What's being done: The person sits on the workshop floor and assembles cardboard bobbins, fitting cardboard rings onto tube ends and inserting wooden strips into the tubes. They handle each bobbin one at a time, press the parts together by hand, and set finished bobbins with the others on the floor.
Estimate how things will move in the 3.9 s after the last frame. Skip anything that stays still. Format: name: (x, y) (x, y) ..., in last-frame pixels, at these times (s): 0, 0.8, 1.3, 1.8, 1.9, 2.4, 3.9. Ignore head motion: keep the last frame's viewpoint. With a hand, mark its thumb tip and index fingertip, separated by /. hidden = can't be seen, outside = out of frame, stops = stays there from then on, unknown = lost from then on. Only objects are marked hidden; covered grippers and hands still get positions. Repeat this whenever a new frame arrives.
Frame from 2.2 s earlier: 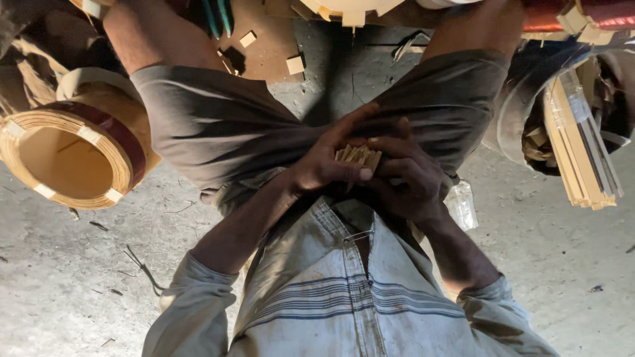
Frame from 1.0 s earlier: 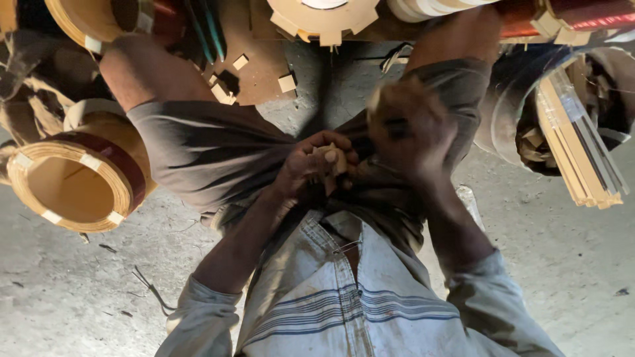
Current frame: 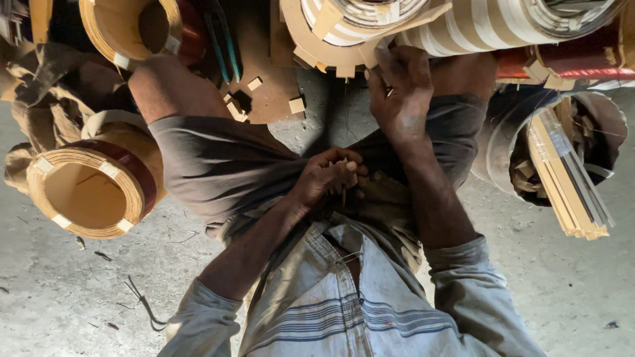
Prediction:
bunch of small cardboard spacers: (344, 174) (330, 185) (330, 184) (323, 176) (320, 166) (304, 150) (287, 42)
small cardboard spacer: hidden hidden hidden hidden hidden (322, 125) (313, 47)
left hand: (349, 163)/(357, 159) (328, 177)/(354, 146) (334, 177)/(353, 166) (328, 174)/(343, 161) (330, 168)/(338, 152) (307, 134)/(310, 119) (306, 40)/(303, 34)
right hand: (370, 72)/(377, 49) (352, 200)/(357, 179) (347, 192)/(349, 177) (336, 190)/(338, 175) (333, 183)/(336, 168) (338, 133)/(335, 125) (314, 61)/(318, 50)

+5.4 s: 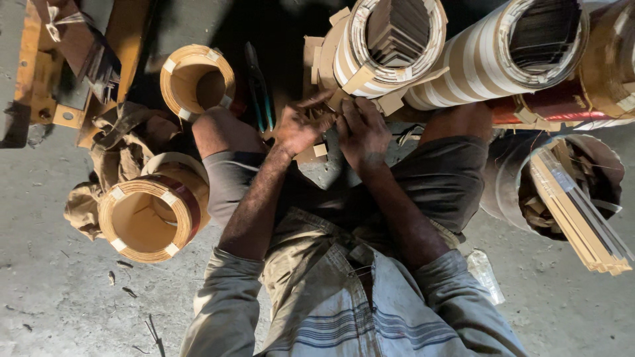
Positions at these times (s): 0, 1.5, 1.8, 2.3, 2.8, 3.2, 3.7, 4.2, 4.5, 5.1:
bunch of small cardboard spacers: (316, 113) (324, 196) (330, 199) (334, 197) (338, 205) (328, 176) hidden hidden hidden hidden
small cardboard spacer: hidden hidden hidden hidden (349, 200) (350, 158) (330, 52) (328, 53) stops
left hand: (336, 119)/(333, 92) (322, 197)/(338, 156) (330, 205)/(334, 155) (337, 198)/(345, 166) (339, 201)/(355, 191) (336, 165)/(344, 157) (327, 57)/(323, 50) (326, 48)/(320, 48) (333, 48)/(319, 34) (299, 56)/(287, 44)
right hand: (341, 116)/(346, 102) (343, 205)/(339, 194) (346, 206)/(345, 188) (346, 211)/(359, 168) (357, 214)/(386, 167) (378, 195)/(416, 150) (415, 185)/(449, 156) (401, 173)/(423, 143) (395, 170)/(423, 136) (400, 153)/(406, 139)

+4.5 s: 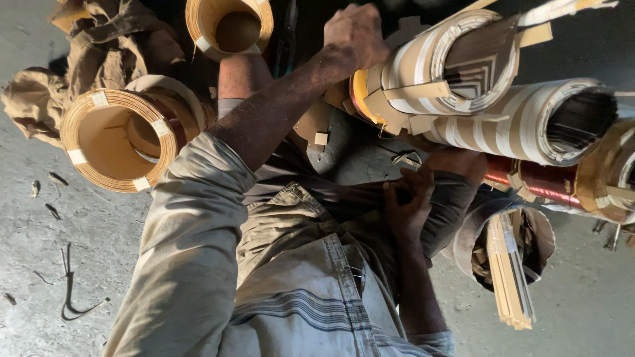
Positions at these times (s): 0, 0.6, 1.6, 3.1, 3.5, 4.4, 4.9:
left hand: (380, 48)/(372, 28) (348, 40)/(340, 23) (361, 166)/(366, 131) (341, 187)/(366, 176) (351, 203)/(371, 167) (359, 212)/(367, 173) (365, 207)/(373, 163)
right hand: (388, 186)/(426, 164) (401, 172)/(413, 161) (401, 136)/(414, 124) (352, 216)/(366, 200) (352, 219)/(366, 202) (365, 222)/(391, 211) (358, 223)/(396, 187)

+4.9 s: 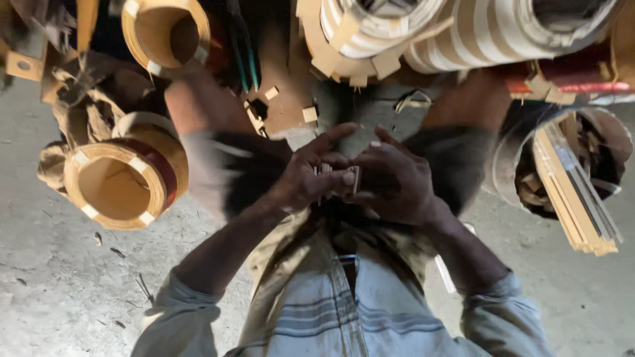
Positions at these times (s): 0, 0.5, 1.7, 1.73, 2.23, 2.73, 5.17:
bunch of small cardboard spacers: (332, 177) (351, 172) (525, 178) (529, 174) (448, 237) (477, 236) (439, 217)
small cardboard spacer: (354, 179) hidden outside outside outside outside hidden
left hand: (349, 179)/(352, 127) (355, 167)/(360, 134) (448, 144)/(491, 161) (492, 154)/(503, 155) (435, 242)/(434, 218) (481, 222)/(473, 214) (450, 204)/(445, 195)
right hand: (350, 196)/(371, 149) (362, 186)/(375, 160) outside outside outside outside unknown

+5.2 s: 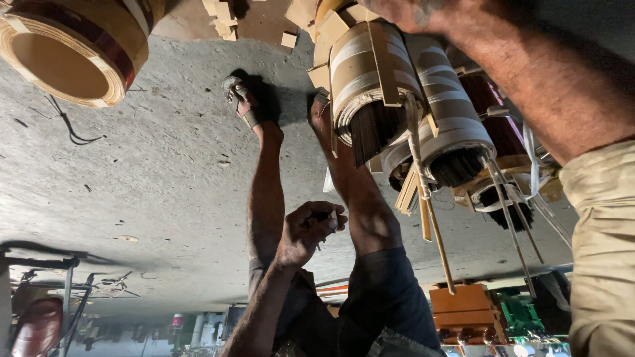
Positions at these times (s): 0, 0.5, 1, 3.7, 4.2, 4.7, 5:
bunch of small cardboard spacers: (325, 222) (325, 218) (345, 219) hidden hidden (341, 211) (340, 219)
left hand: (333, 222)/(336, 208) (330, 215)/(333, 203) (341, 215)/(349, 200) (347, 193)/(345, 191) (359, 194)/(360, 197) (350, 191)/(351, 188) (350, 197)/(348, 193)

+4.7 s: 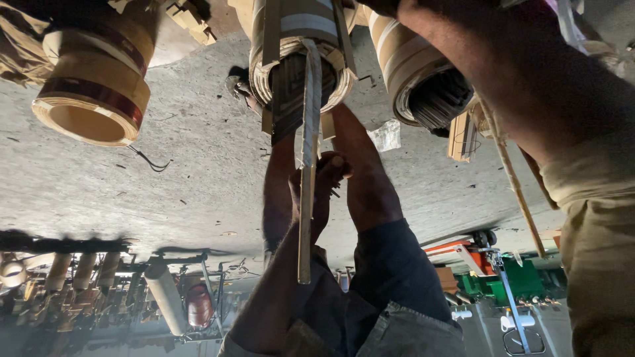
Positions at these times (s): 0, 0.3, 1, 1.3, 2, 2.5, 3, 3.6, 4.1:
bunch of small cardboard spacers: (334, 183) (338, 192) (313, 208) (299, 206) (279, 198) (353, 167) hidden hidden hidden
left hand: (337, 161)/(343, 157) (341, 167)/(344, 162) (307, 186)/(323, 180) (282, 180)/(310, 179) (265, 184)/(284, 175) (319, 174)/(311, 154) (313, 179)/(306, 174) (221, 153)/(206, 145) (165, 112)/(112, 98)
right hand: (311, 35)/outside (312, 55)/(315, 18) (297, 114)/(301, 71) (307, 270)/(340, 239) (272, 213)/(282, 207) (358, 167)/(367, 160) (452, 135)/(451, 135) (347, 190)/(359, 179) (266, 209)/(274, 194)

